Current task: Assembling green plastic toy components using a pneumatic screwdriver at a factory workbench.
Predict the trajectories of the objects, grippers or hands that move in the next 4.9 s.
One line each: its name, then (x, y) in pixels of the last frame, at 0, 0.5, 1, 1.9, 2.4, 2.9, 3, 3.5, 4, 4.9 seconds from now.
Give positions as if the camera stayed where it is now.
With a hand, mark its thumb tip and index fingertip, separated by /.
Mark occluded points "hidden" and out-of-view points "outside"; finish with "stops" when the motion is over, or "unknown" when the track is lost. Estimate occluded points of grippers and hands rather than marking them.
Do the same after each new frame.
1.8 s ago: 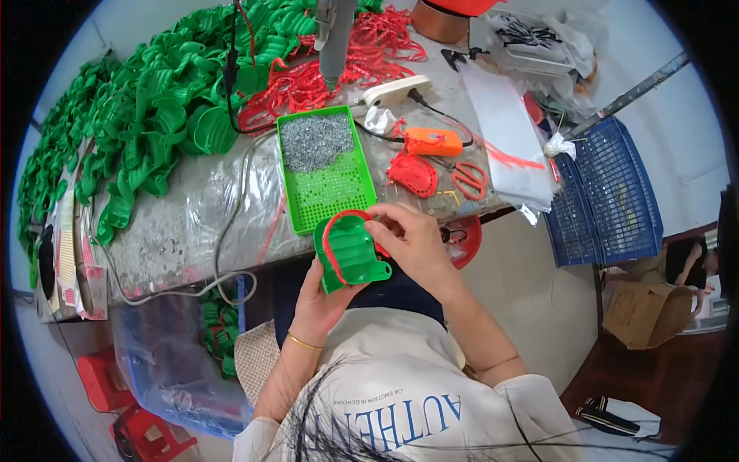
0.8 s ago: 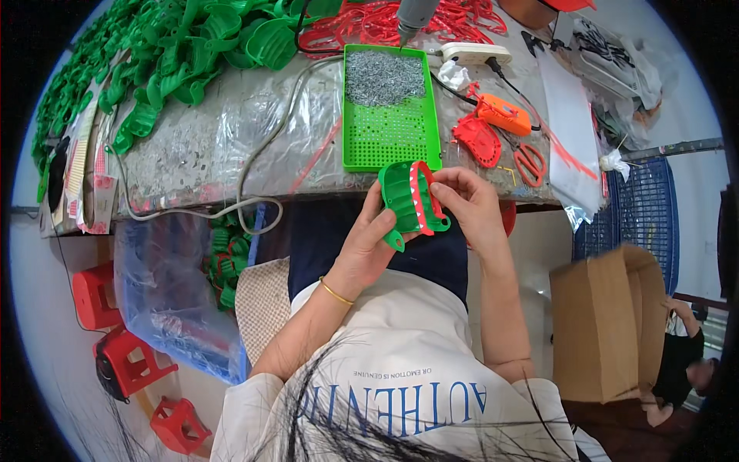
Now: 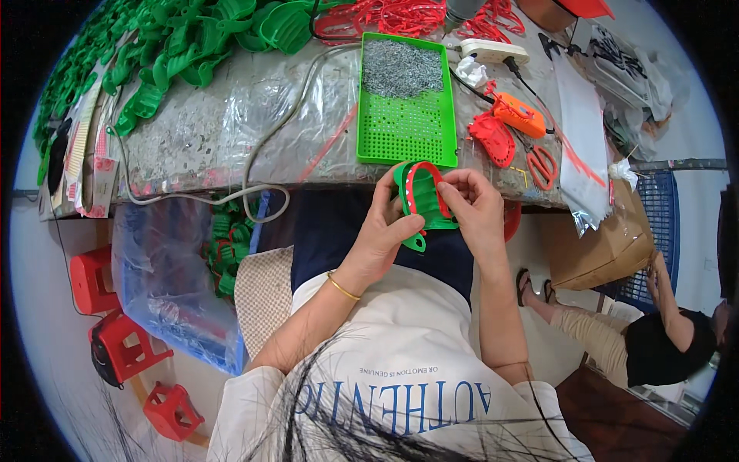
green plastic toy jaw shell: (424, 201) (407, 208) (399, 206) (397, 208) (393, 210) (391, 214) (391, 213) (386, 212) (377, 212) (381, 208)
red U-shaped toy teeth strip: (420, 165) (409, 167) (401, 167) (397, 166) (394, 168) (392, 172) (392, 171) (386, 172) (376, 173) (378, 170)
grey hanging power screwdriver: (462, 8) (462, 8) (462, 8) (462, 8) (462, 8) (462, 8) (462, 8) (462, 8) outside outside
left hand: (423, 220)/(405, 166) (378, 191)/(423, 189) (372, 199)/(417, 191) (362, 191)/(418, 186) (354, 189)/(412, 185) (351, 193)/(413, 189) (352, 192)/(412, 188) (351, 193)/(400, 180) (341, 194)/(393, 184) (346, 190)/(399, 184)
right hand: (443, 184)/(444, 183) (433, 196)/(432, 171) (427, 196)/(424, 173) (425, 198)/(423, 171) (421, 198)/(418, 172) (419, 199)/(417, 174) (419, 199)/(417, 174) (530, 48)/(543, 29) outside (498, 53)/(459, 26)

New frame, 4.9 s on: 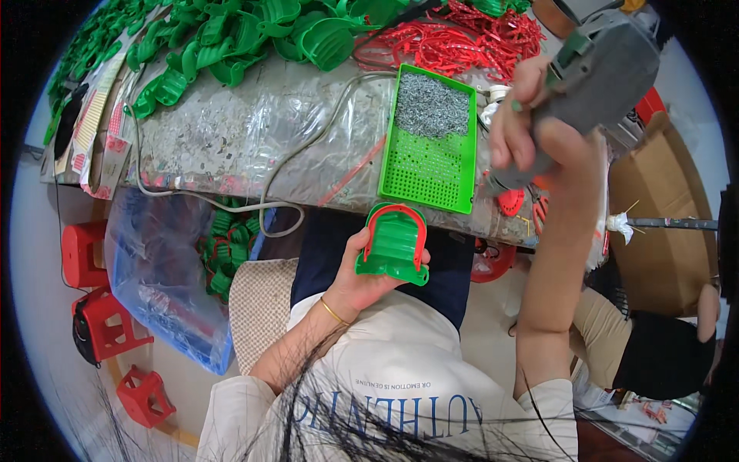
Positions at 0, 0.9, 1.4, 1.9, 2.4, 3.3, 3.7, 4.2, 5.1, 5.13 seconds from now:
green plastic toy jaw shell: (394, 245) (388, 246) (388, 244) (386, 244) (387, 243) (390, 249) (390, 250) (390, 246) (373, 218) (373, 216)
red U-shaped toy teeth strip: (396, 208) (390, 209) (390, 207) (389, 207) (389, 205) (392, 210) (393, 213) (393, 210) (370, 178) (370, 175)
grey hanging power screwdriver: (577, 98) (510, 102) (473, 118) (468, 119) (501, 148) (492, 176) (517, 150) (471, 113) (530, 130) (535, 135)
left hand: (364, 224)/(412, 223) (357, 225)/(407, 224) (357, 223)/(406, 222) (356, 223)/(405, 222) (358, 222)/(405, 220) (360, 227)/(409, 224) (362, 228)/(409, 229) (362, 223)/(408, 225) (338, 199)/(390, 198) (338, 196)/(391, 195)
right hand: (548, 161)/(515, 111) (459, 94)/(462, 86) (427, 114)/(435, 108) (423, 116)/(430, 111) (445, 137)/(451, 119) (426, 166)/(428, 150) (463, 134)/(464, 111) (424, 110)/(430, 102) (475, 109)/(476, 86) (473, 116)/(473, 91)

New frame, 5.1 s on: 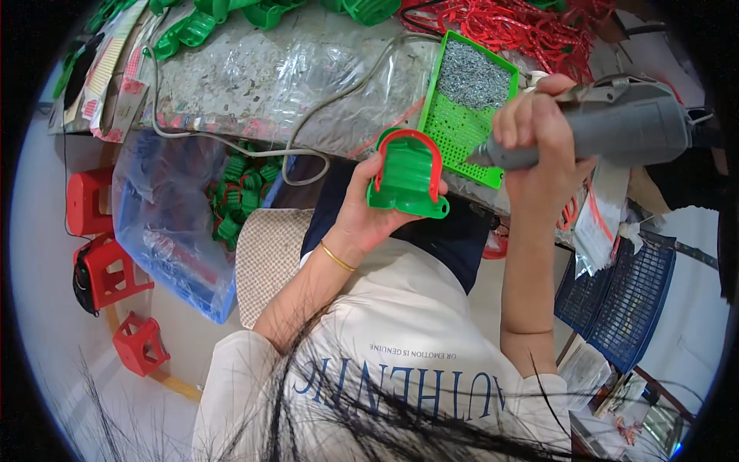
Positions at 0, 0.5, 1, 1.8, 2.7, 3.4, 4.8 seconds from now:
green plastic toy jaw shell: (408, 174) (419, 165) (422, 166) (391, 162) (388, 161) (398, 181) (215, 220)
red U-shaped toy teeth strip: (410, 133) (422, 122) (426, 123) (390, 123) (387, 123) (385, 135) (212, 208)
grey hanging power screwdriver: (591, 132) (577, 148) (578, 166) (517, 89) (534, 96) (484, 111) (601, 53)
left hand: (374, 149)/(427, 156) (391, 138)/(423, 125) (387, 135)/(431, 137) (355, 140)/(403, 140) (350, 139)/(405, 139) (369, 145)/(410, 141) (190, 215)/(203, 211)
right hand: (535, 97)/(537, 74) (509, 122)/(514, 101) (511, 138)/(515, 122) (467, 79)/(476, 70) (482, 78)/(490, 65) (409, 107)/(410, 83) (570, 43)/(561, 21)

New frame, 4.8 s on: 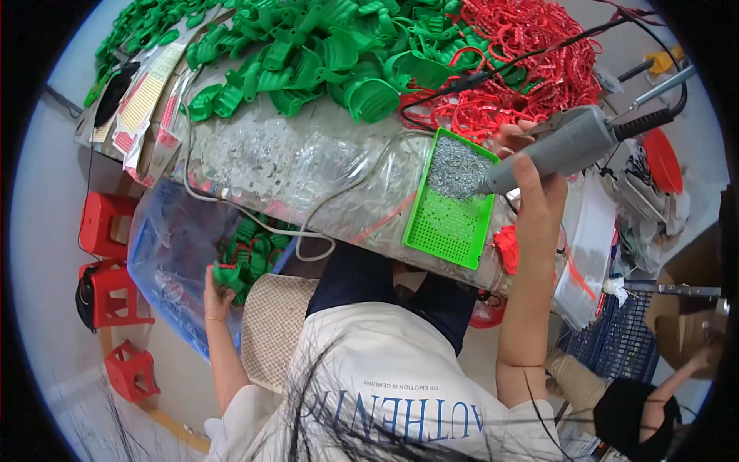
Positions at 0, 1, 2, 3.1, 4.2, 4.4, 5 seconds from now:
grey hanging power screwdriver: (552, 151) (550, 130) stops
green plastic toy jaw shell: (372, 99) (330, 135) (384, 241) (428, 249) (435, 258) (434, 262) (423, 276)
red U-shaped toy teeth strip: hidden hidden (547, 162) (436, 228) (434, 234) (443, 231) (419, 206)
left hand: (207, 270)/(218, 268) (319, 137)/(316, 126) (353, 226)/(388, 216) (429, 256)/(439, 247) (403, 249)/(439, 243) (405, 249)/(437, 246) (399, 252)/(436, 254)
right hand: (521, 153)/(522, 125) (553, 182)/(554, 172) (555, 156)/(551, 149) (447, 282)/(450, 270) (452, 281)/(457, 273) (458, 281)/(464, 269) (448, 216)/(445, 204)

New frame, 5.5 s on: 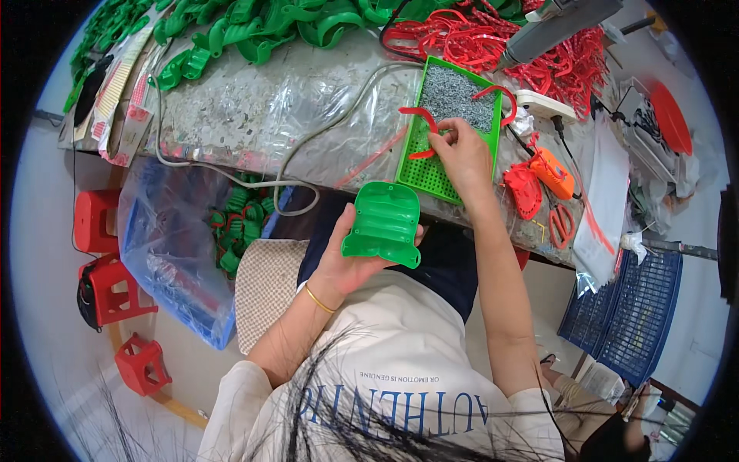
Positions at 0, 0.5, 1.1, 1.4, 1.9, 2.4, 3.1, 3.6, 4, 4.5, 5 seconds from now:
grey hanging power screwdriver: (557, 25) (557, 25) (557, 25) (557, 25) (557, 25) (557, 25) (557, 25) (557, 25) (557, 25) (557, 25) (564, 43)
green plastic toy jaw shell: (383, 224) (391, 217) (413, 216) (408, 210) (411, 210) (418, 219) (400, 229) (398, 220) (391, 220) (394, 219) (403, 228)
red U-shaped toy teeth strip: (431, 122) (423, 152) (416, 189) (430, 175) (429, 174) (418, 180) (405, 190) (402, 181) (395, 180) (399, 181) (409, 188)
left hand: (344, 199)/(400, 199) (350, 191)/(408, 198) (392, 208)/(408, 178) (388, 219)/(396, 169) (395, 220)/(402, 172) (418, 233)/(404, 174) (368, 216)/(417, 198) (366, 209)/(419, 203) (361, 209)/(416, 203) (361, 210)/(409, 191) (372, 214)/(426, 212)
right hand: (433, 136)/(442, 133) (442, 153)/(443, 148) (444, 207)/(445, 198) (453, 193)/(452, 188) (443, 196)/(440, 190) (440, 204)/(443, 199) (480, 172)/(484, 159) (511, 109)/(518, 109) (523, 98)/(528, 97) (613, 48)/(575, 19) (574, 55)/(532, 12)

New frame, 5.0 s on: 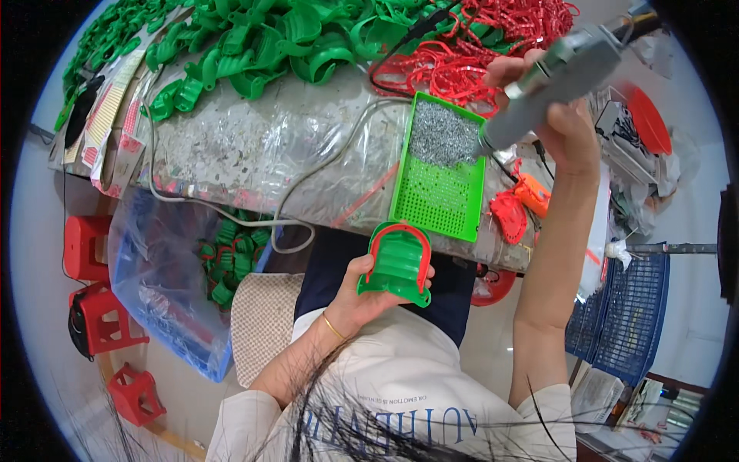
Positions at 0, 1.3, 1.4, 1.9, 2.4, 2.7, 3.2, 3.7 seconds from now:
grey hanging power screwdriver: (551, 87) (472, 144) (474, 143) (520, 157) (519, 188) (527, 201) (552, 153) (469, 136)
right hand: (561, 102)/(520, 53) (426, 140)/(432, 133) (425, 141)/(431, 134) (462, 141)/(467, 128) (457, 179)/(464, 161) (459, 186)/(467, 174) (489, 139)/(495, 120) (427, 136)/(434, 128)

